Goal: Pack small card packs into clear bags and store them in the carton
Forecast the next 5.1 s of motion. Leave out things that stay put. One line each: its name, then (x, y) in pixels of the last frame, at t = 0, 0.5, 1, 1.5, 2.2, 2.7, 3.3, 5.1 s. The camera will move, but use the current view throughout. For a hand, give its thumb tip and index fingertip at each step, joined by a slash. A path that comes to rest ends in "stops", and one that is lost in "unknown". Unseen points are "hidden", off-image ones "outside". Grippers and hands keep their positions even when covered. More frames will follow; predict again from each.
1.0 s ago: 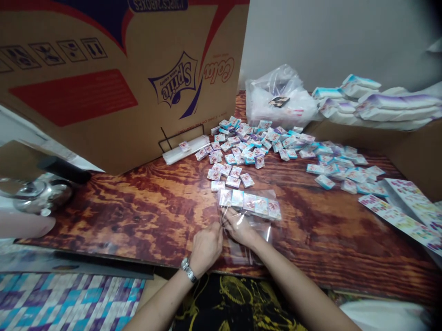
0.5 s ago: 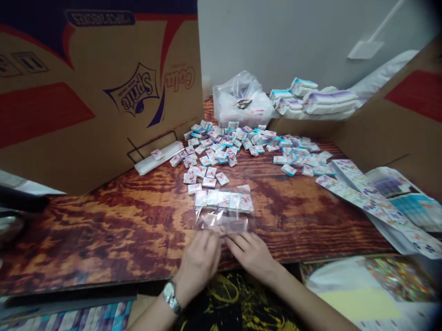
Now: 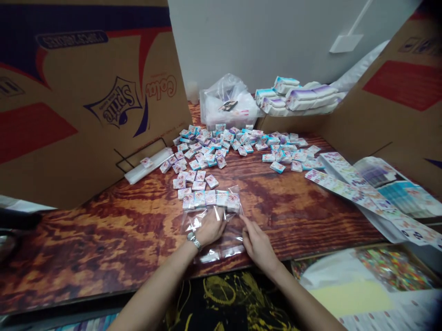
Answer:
clear plastic bag of card packs: (213, 219) (212, 216) (212, 214) (213, 215) (216, 214) (217, 219) (203, 226) (201, 224)
left hand: (224, 221)/(225, 218) (239, 221)/(244, 217) (238, 218)/(244, 212) (233, 217)/(239, 210) (237, 220)/(243, 216) (232, 224)/(235, 211) (215, 230)/(218, 215) (214, 230)/(219, 215)
right hand: (246, 233)/(239, 216) (248, 229)/(244, 214) (248, 218)/(247, 200) (243, 217)/(240, 218) (250, 218)/(245, 215) (251, 216)/(246, 215) (213, 183)/(212, 175) (228, 184)/(223, 171)

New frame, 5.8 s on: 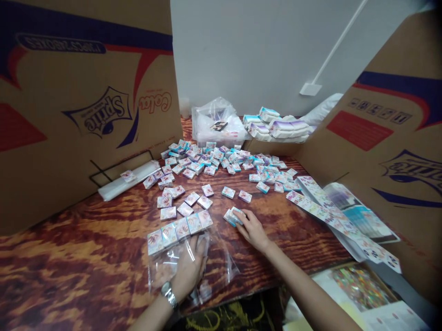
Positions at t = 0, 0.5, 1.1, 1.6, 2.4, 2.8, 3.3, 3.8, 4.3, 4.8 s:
clear plastic bag of card packs: (186, 252) (187, 251) (182, 257) (188, 253) (191, 250) (191, 249) (193, 247) (194, 249) (193, 250) (196, 254)
small stack of blue card packs: (234, 217) (233, 216) (207, 266) (212, 239) (213, 230) stops
small stack of purple card packs: (245, 196) (245, 196) (245, 196) (245, 196) (245, 196) (234, 185) (203, 188) (226, 204) (232, 213) (240, 226)
left hand: (203, 254)/(208, 238) (204, 267)/(210, 242) (193, 260)/(210, 238) (191, 296)/(206, 261) (205, 286)/(210, 268) (203, 283)/(211, 267) (204, 282)/(212, 266) (203, 285)/(211, 266) (196, 293)/(211, 276) (187, 285)/(192, 262)
right hand: (238, 223)/(233, 211) (235, 226)/(230, 211) (213, 280)/(199, 259) (217, 254)/(210, 238) (234, 230)/(229, 226) (232, 190)/(232, 179) (202, 193)/(199, 182) (224, 208)/(220, 192) (237, 218)/(232, 207) (242, 242)/(240, 223)

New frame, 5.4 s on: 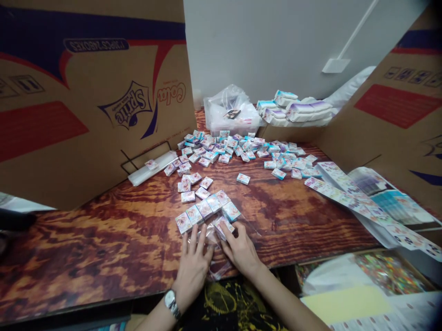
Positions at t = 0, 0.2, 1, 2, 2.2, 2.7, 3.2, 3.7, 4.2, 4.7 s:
small stack of purple card packs: (222, 227) (225, 239) (219, 223) (215, 225) (217, 222) (221, 218) (225, 214) stops
small stack of blue card packs: hidden hidden hidden (278, 174) (278, 174) (278, 174) (278, 174) (278, 174) (283, 171) (269, 164)
left hand: (211, 256)/(213, 244) (205, 250)/(209, 232) (201, 255)/(213, 233) (197, 262)/(208, 235) (197, 261)/(209, 234) (195, 261)/(210, 235) (223, 276)/(229, 267) (225, 275)/(228, 262) (222, 249)/(226, 239) (225, 246)/(225, 233)
right hand: (225, 241)/(221, 225) (229, 250)/(222, 235) (221, 239)/(212, 230) (217, 234)/(213, 223) (220, 231)/(219, 219) (218, 227)/(223, 215) (222, 244)/(214, 237) (225, 236)/(219, 229) (281, 180)/(279, 174) (270, 168)/(267, 161)

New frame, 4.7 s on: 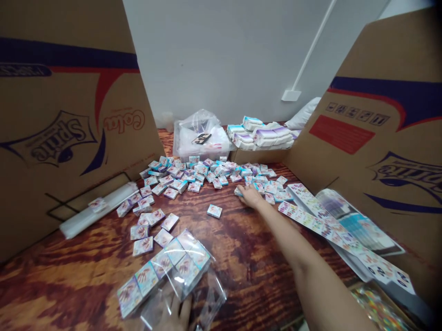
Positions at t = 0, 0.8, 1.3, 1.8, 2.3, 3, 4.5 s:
clear plastic bag of card packs: (171, 280) (175, 284) (171, 294) (174, 294) (167, 301) (167, 290) (168, 295)
small stack of blue card packs: (240, 192) (220, 226) (220, 226) (219, 224) (206, 319) (175, 283) (177, 288)
left hand: (189, 315)/(189, 293) (189, 318)/(193, 293) outside outside/(170, 320) outside/(163, 316) outside/(167, 317) outside/(166, 330)
right hand: (241, 196)/(239, 188) (219, 232)/(217, 214) (224, 236)/(220, 224) (220, 236)/(218, 222) outside/(205, 316) (183, 319)/(176, 296) (172, 233)/(167, 216)

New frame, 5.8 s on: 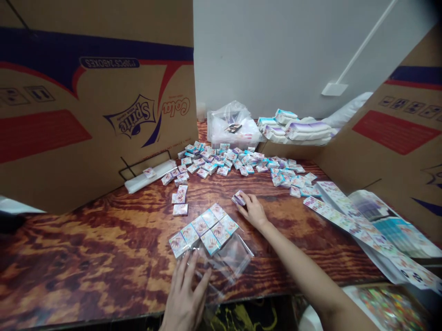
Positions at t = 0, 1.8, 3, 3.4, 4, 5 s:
small stack of purple card packs: (239, 199) hidden (200, 251) stops
small stack of blue card packs: hidden hidden (258, 197) (233, 197) (221, 176) (259, 234)
right hand: (239, 205)/(239, 194) (259, 215)/(253, 206) (253, 204)/(253, 192) (233, 205)/(227, 192) (225, 187)/(217, 174) (261, 243)/(257, 228)

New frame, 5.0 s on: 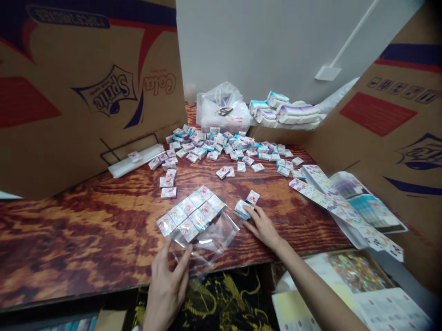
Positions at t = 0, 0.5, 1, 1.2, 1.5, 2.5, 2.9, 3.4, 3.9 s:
small stack of blue card packs: (243, 210) (201, 265) (180, 258) (176, 256) (176, 255) (168, 255) (168, 251) (160, 245) (160, 245)
left hand: (181, 265)/(193, 247) (179, 272)/(186, 249) (176, 274)/(182, 248) (177, 273)/(177, 249) (180, 270)/(165, 248) (171, 259)/(173, 249) (172, 264)/(177, 255) (189, 285)/(189, 272) (183, 283)/(187, 264)
right hand: (247, 220)/(244, 207) (225, 266)/(212, 249) (201, 261)/(185, 250) (198, 260)/(184, 247) (195, 260)/(187, 245) (187, 263)/(182, 250) (186, 261)/(181, 249) (191, 262)/(184, 262) (188, 253)/(185, 250)

